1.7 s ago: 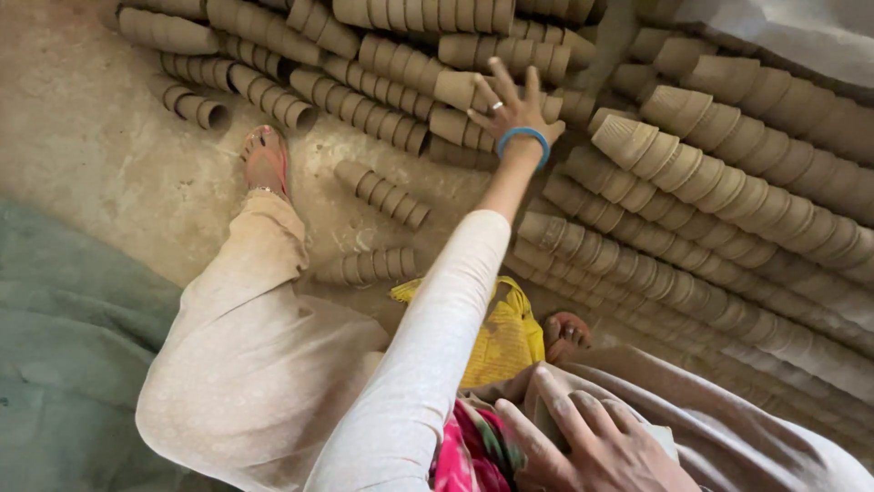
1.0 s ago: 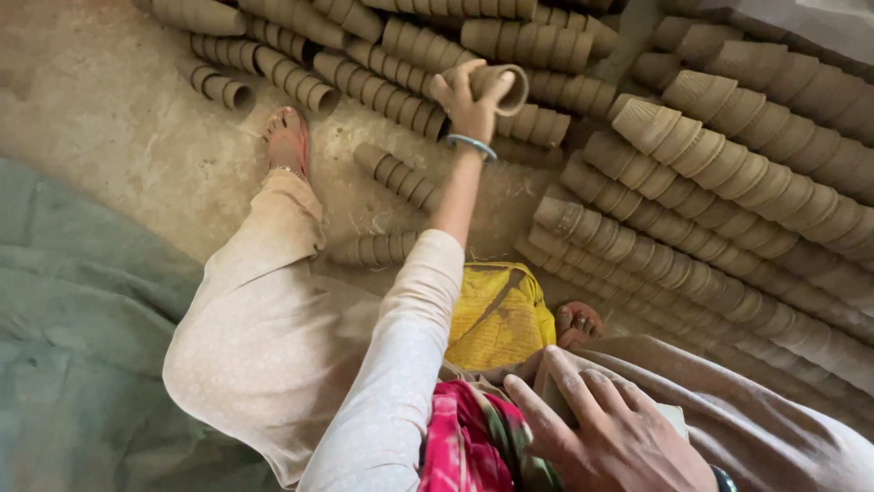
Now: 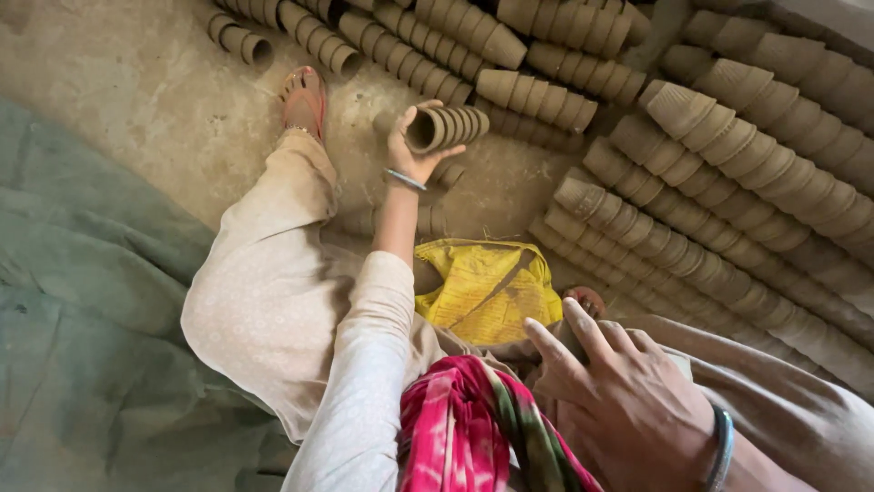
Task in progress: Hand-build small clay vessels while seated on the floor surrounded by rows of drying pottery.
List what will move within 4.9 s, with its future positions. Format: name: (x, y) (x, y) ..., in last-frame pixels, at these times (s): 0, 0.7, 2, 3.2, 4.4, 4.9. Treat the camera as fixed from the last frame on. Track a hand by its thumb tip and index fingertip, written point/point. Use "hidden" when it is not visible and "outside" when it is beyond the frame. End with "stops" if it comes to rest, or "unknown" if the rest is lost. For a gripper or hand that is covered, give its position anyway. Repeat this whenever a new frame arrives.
stack of nested clay cups: (447, 127) (503, 137) (498, 165) stops
stack of nested clay cups: (371, 221) (371, 221) (371, 221) (328, 197) (341, 200) (353, 208)
folded piece of sandpaper: (676, 366) (687, 368) (616, 290) (616, 280) (609, 281) (604, 280)
left hand: (406, 108)/(435, 100) (500, 114)/(504, 109) (439, 223)/(394, 189) (308, 188)/(313, 183) (320, 205)/(337, 193) (327, 198)/(363, 187)
right hand: (564, 407)/(532, 319) (579, 412)/(546, 315) (612, 324)/(607, 236) (610, 314)/(610, 229) (601, 315)/(600, 231) (602, 315)/(597, 232)

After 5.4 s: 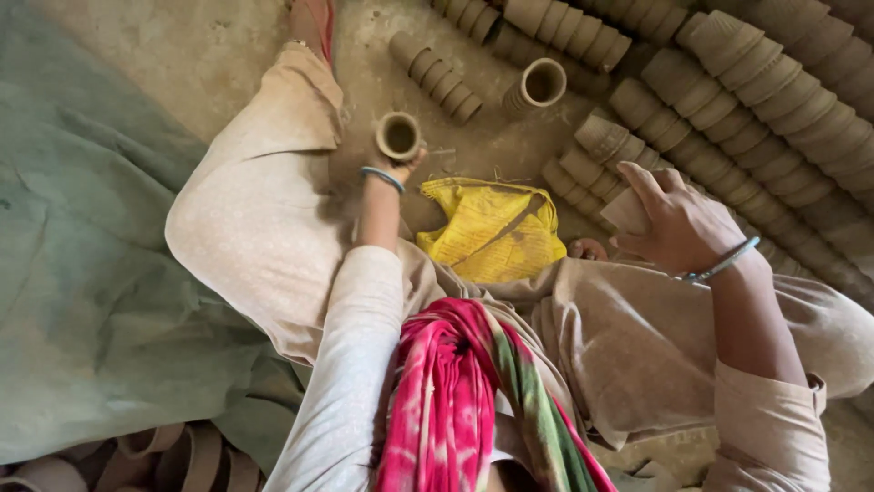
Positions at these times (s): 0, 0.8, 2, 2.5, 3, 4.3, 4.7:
stack of nested clay cups: (399, 139) (538, 150) stops
small clay cup: hidden hidden (542, 137) (554, 190) (534, 184) (528, 190) (542, 212)
folded piece of sandpaper: (625, 212) (630, 227) (647, 196) (559, 196) (533, 200) (528, 200) (566, 169)
left hand: (376, 118)/(400, 117) (531, 119)/(544, 138) (536, 143)/(549, 118) (553, 172)/(560, 177) (556, 176)/(559, 173) (539, 192)/(539, 190) (537, 178)/(536, 195)
right hand: (616, 245)/(626, 160) (612, 250)/(632, 171) (608, 220)/(656, 132) (511, 240)/(523, 189) (524, 216)/(516, 179) (493, 217)/(498, 177) (577, 118)/(570, 108)

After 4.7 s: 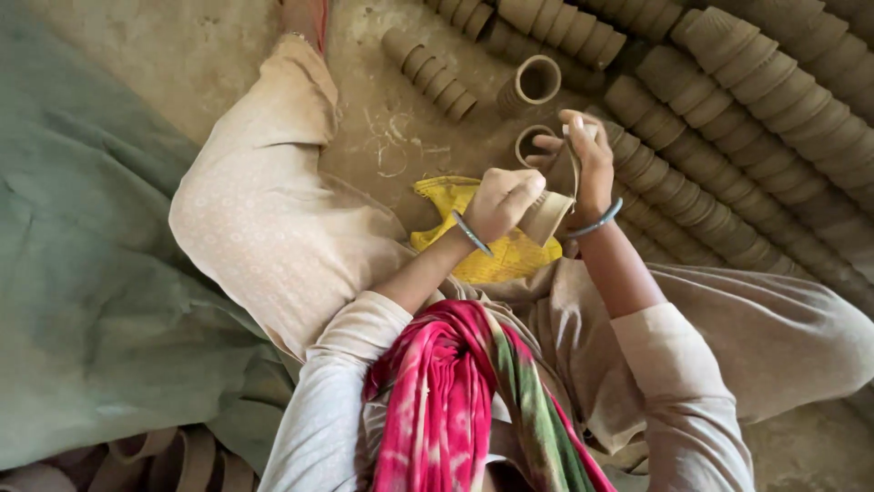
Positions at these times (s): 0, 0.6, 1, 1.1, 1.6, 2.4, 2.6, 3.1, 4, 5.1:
small clay cup: (541, 213) (532, 204) (531, 187) (514, 197) (527, 201) (524, 209) (524, 204) (524, 192) (498, 119) (396, 158)
folded piece of sandpaper: (564, 171) (544, 210) (544, 191) (527, 198) (540, 201) (552, 181) (558, 180) (569, 177) (575, 172) (580, 182)
left hand: (536, 178)/(535, 196) (527, 169)/(535, 183) (526, 160)/(528, 183) (528, 177)/(529, 189) (529, 158)/(523, 166) (520, 171)/(540, 177) (534, 192)/(537, 160) (507, 155)/(531, 171) (497, 112)/(488, 96) (535, 103)/(532, 99)
right hand: (575, 120)/(568, 110) (507, 220)/(526, 166) (527, 188)/(536, 141) (504, 217)/(515, 166) (545, 157)/(529, 142) (552, 132)/(545, 124) (476, 210)/(494, 154) (588, 123)/(580, 119) (594, 127)/(590, 124) (614, 126)/(607, 112)

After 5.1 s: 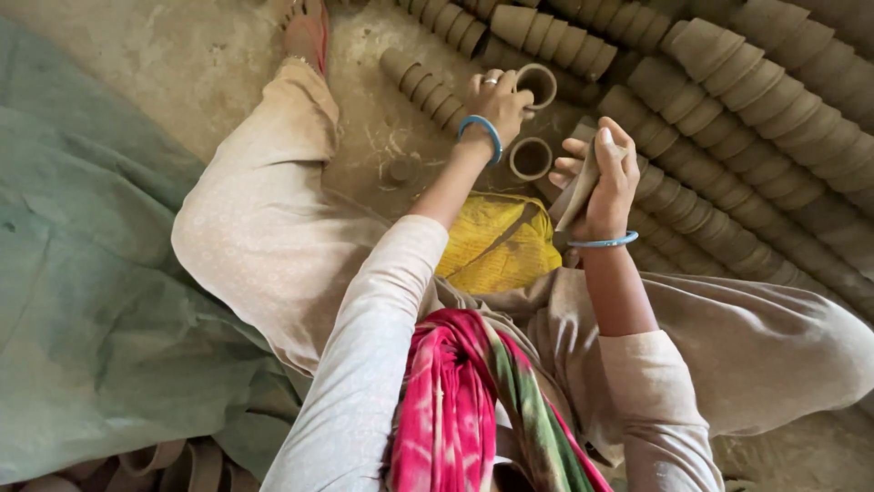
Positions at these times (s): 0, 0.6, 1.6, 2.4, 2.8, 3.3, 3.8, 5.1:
small clay cup: (534, 87) (503, 175) (521, 202) (516, 206) (502, 209) (521, 221) (511, 218) (510, 205)
folded piece of sandpaper: (578, 189) (550, 161) (529, 205) (530, 197) (518, 196) (547, 180) (547, 187) (538, 189)
left hand: (531, 108)/(528, 105) (502, 144)/(522, 149) (522, 189)/(532, 184) (517, 174)/(520, 182) (515, 201)/(520, 194) (509, 184)/(504, 201) (508, 202)/(512, 192) (516, 187)/(520, 184)
right hand: (608, 132)/(603, 117) (530, 162)/(559, 101) (488, 229)/(490, 191) (520, 193)/(528, 153) (494, 218)/(507, 162) (549, 145)/(543, 133) (510, 182)/(526, 147) (509, 180)/(556, 124)

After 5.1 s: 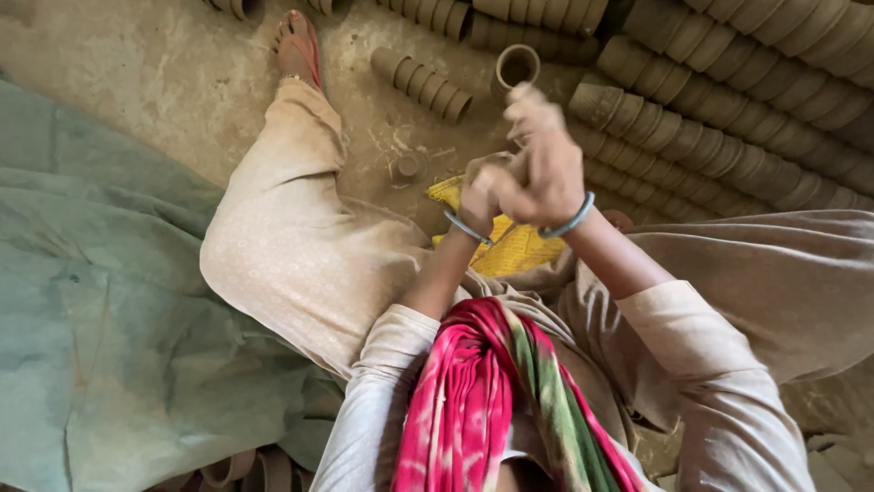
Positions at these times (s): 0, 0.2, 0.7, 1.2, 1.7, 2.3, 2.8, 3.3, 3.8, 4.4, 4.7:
small clay cup: (505, 184) (494, 185) (501, 193) (384, 130) (408, 154) (407, 163) stops
small clay cup: hidden hidden hidden hidden hidden (527, 67) (506, 124) (512, 184) (487, 205) (487, 186) (508, 189)
folded piece of sandpaper: (520, 164) (504, 180) (527, 160) (597, 162) (606, 171) (628, 173) (595, 156) (525, 191) (563, 177) (533, 189) (520, 194)
left hand: (514, 166)/(520, 162) (509, 166)/(518, 163) (491, 157)/(510, 168) (407, 124)/(389, 105) (414, 154)/(411, 142) (536, 92)/(520, 41) (470, 112)/(498, 106) (508, 163)/(519, 150) (502, 158)/(511, 161) (499, 156)/(506, 160) (502, 165)/(509, 173)
right hand: (491, 161)/(524, 95) (471, 194)/(486, 130) (522, 115)/(524, 105) (604, 93)/(598, 73) (605, 113)/(594, 82) (632, 111)/(616, 82) (603, 95)/(618, 60) (494, 200)/(497, 143) (491, 236)/(470, 195) (487, 193)/(484, 143) (495, 197)/(493, 158)

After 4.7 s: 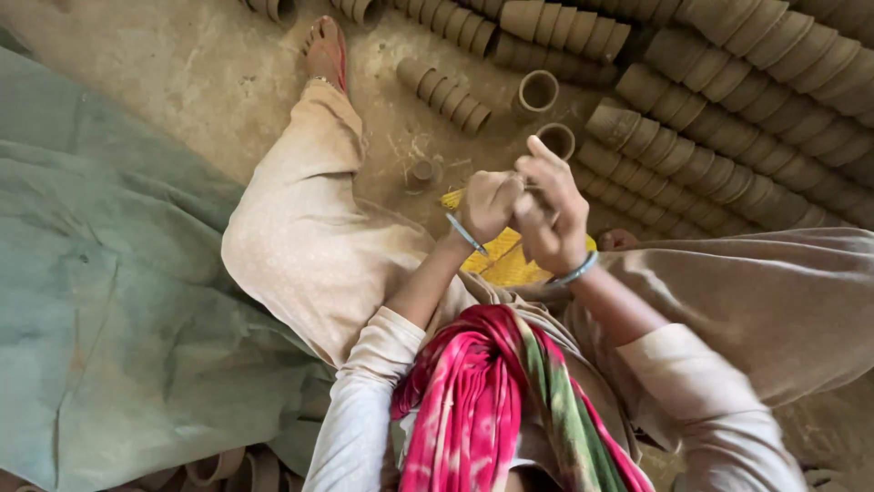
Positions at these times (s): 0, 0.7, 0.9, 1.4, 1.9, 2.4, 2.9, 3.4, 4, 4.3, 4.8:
small clay cup: (523, 208) (527, 212) (531, 213) (510, 209) (530, 191) (511, 195) (491, 189) (425, 157) (424, 175) stops
small clay cup: hidden hidden hidden hidden hidden hidden hidden hidden hidden (548, 145) (534, 185)
folded piece of sandpaper: (538, 212) (543, 203) (549, 171) (524, 202) (541, 189) (526, 190) (530, 184) (622, 176) (633, 175) (624, 173) (582, 171)
left hand: (519, 185)/(525, 193) (529, 192)/(535, 208) (518, 183)/(521, 195) (520, 198)/(517, 188) (512, 165)/(517, 169) (503, 171)/(515, 177) (467, 157)/(492, 170) (434, 156)/(423, 137) (515, 170)/(503, 117) (561, 166)/(540, 121) (519, 156)/(540, 150)
right hand: (512, 213)/(514, 176) (530, 164)/(535, 146) (548, 130)/(542, 125) (497, 236)/(490, 193) (530, 152)/(521, 132) (515, 144)/(521, 118) (536, 128)/(533, 127) (628, 106)/(611, 93) (653, 98)/(628, 84) (645, 102)/(620, 89) (552, 170)/(576, 109)

